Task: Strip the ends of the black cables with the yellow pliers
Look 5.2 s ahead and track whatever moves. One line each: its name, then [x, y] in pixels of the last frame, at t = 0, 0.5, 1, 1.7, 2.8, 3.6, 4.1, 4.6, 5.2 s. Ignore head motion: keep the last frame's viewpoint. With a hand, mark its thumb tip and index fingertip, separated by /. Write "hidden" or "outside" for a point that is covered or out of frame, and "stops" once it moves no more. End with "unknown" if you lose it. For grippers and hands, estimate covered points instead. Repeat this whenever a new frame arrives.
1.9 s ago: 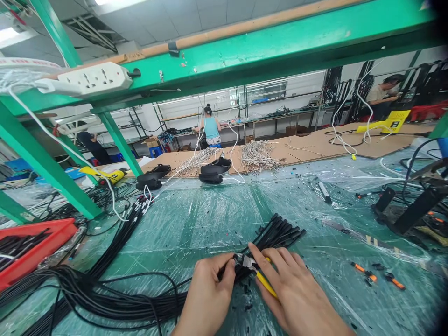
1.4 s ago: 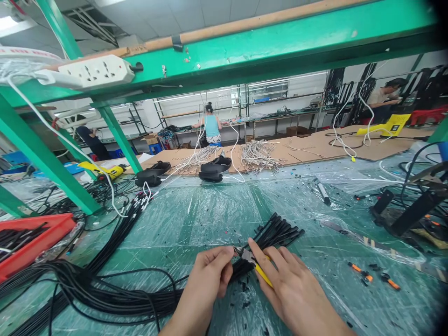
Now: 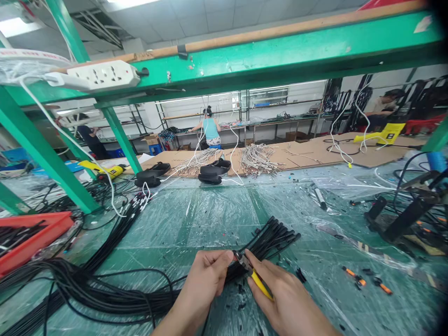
left hand: [236, 249]/[225, 275] [234, 247]/[231, 268] [238, 251]/[227, 277] [234, 246]/[234, 268] [237, 251]/[245, 273] [234, 248]/[234, 271] [235, 255]/[232, 276] [235, 258]/[231, 278] [238, 257]/[236, 280]
right hand: [253, 278]/[243, 250] [244, 283]/[238, 279] [257, 273]/[246, 244] [244, 281]/[235, 277] [256, 275]/[248, 245] [260, 269]/[248, 245] [260, 274]/[247, 249] [257, 279]/[245, 258] [258, 274]/[245, 250]

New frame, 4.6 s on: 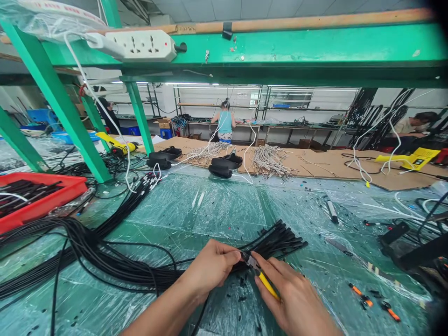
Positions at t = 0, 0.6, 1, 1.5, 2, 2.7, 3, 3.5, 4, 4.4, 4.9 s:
single black cable: [241, 255] [241, 253] [245, 251] [243, 251] [246, 249] [247, 249] [246, 249] [244, 249] [244, 246] [242, 249] [238, 247]
left hand: [246, 252]/[239, 270] [249, 252]/[244, 273] [250, 244]/[240, 260] [247, 247]/[233, 268] [250, 244]/[246, 267] [252, 244]/[244, 269] [251, 243]/[246, 268] [252, 248]/[263, 267] [253, 249]/[259, 263] [246, 251]/[250, 272] [241, 247]/[234, 265]
right hand: [263, 277]/[251, 254] [264, 272]/[254, 246] [253, 275]/[250, 293] [263, 272]/[256, 243] [256, 275]/[252, 295] [255, 277]/[245, 280] [259, 275]/[245, 280] [264, 267]/[260, 238] [265, 270]/[257, 244] [261, 273]/[255, 248] [262, 274]/[257, 249]

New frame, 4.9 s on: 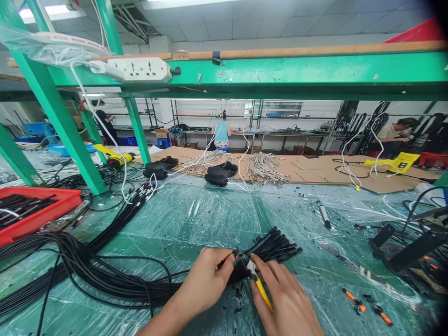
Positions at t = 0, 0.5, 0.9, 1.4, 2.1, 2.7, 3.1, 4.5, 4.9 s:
yellow-handled pliers: [259, 283] [260, 288] [261, 286] [260, 287] [262, 284] [262, 287] [262, 282] [292, 264] [264, 272]
single black cable: [232, 256] [239, 266] [242, 259] [243, 256] [244, 256] [242, 256] [242, 258] [228, 256] [234, 250]
left hand: [235, 255]/[228, 274] [237, 266]/[231, 286] [242, 261]/[243, 260] [239, 263]/[247, 252] [242, 260]/[246, 250] [237, 259]/[246, 248] [236, 260]/[244, 251] [237, 254]/[244, 252] [236, 242]/[240, 254]
right hand: [256, 282]/[251, 256] [260, 287]/[248, 267] [247, 285]/[244, 290] [254, 287]/[246, 268] [249, 285]/[242, 281] [252, 286]/[243, 271] [263, 282]/[252, 255] [298, 242]/[286, 244] [272, 285]/[259, 251]

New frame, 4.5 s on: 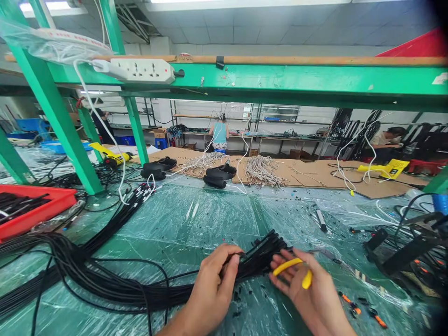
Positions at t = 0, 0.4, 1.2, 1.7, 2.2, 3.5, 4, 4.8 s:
yellow-handled pliers: [293, 267] [264, 275] [259, 278] [263, 281] [259, 278] [261, 283] [261, 277] [263, 278]
single black cable: [230, 259] [235, 252] [233, 255] [236, 253] [233, 251] [236, 252] stops
left hand: [238, 257]/[245, 255] [237, 244]/[241, 257] [241, 249]/[240, 265] [237, 247]/[244, 259] [236, 244]/[242, 264] [239, 246]/[239, 273] [243, 251]/[245, 274] [242, 249]/[247, 258]
right hand: [299, 245]/[286, 247] [272, 288]/[260, 254] [270, 290]/[256, 254] [265, 300]/[246, 281] [266, 285]/[257, 248] [253, 296]/[245, 265] [266, 282]/[261, 243] [259, 288]/[252, 255]

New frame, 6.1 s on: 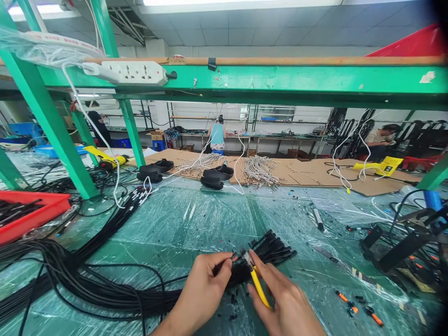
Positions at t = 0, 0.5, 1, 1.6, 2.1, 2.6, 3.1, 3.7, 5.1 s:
yellow-handled pliers: [255, 279] [254, 282] [253, 278] [252, 283] [262, 275] [254, 281] [254, 287] [260, 289] hidden
left hand: [234, 257]/[242, 275] [234, 252]/[236, 252] [237, 252]/[244, 263] [238, 259]/[244, 285] [234, 251]/[240, 250] [237, 253]/[247, 264] [237, 259]/[242, 289] [236, 257]/[243, 285] [233, 253]/[240, 273]
right hand: [258, 284]/[251, 250] [255, 286]/[251, 252] [255, 285]/[255, 248] [256, 289]/[253, 250] [258, 279]/[259, 245] [256, 288]/[253, 248] [262, 295]/[249, 256] [261, 304]/[250, 317] unknown

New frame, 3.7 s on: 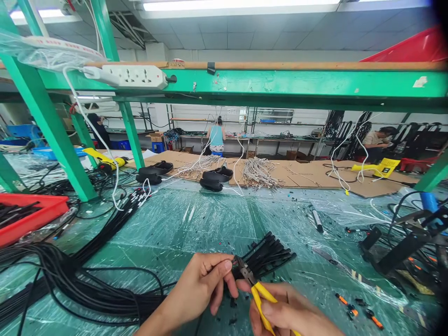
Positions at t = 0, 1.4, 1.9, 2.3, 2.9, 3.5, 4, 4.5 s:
yellow-handled pliers: [259, 292] hidden [256, 290] [272, 270] [261, 271] [250, 283] stops
single black cable: [232, 262] [230, 259] [232, 261] [228, 253] [224, 251] [225, 258] stops
left hand: [236, 260]/[243, 288] [232, 256]/[239, 276] [236, 261]/[242, 276] [230, 249]/[235, 254] [228, 252]/[236, 263] [228, 259]/[238, 267] [232, 260]/[242, 256] [233, 260]/[244, 257]

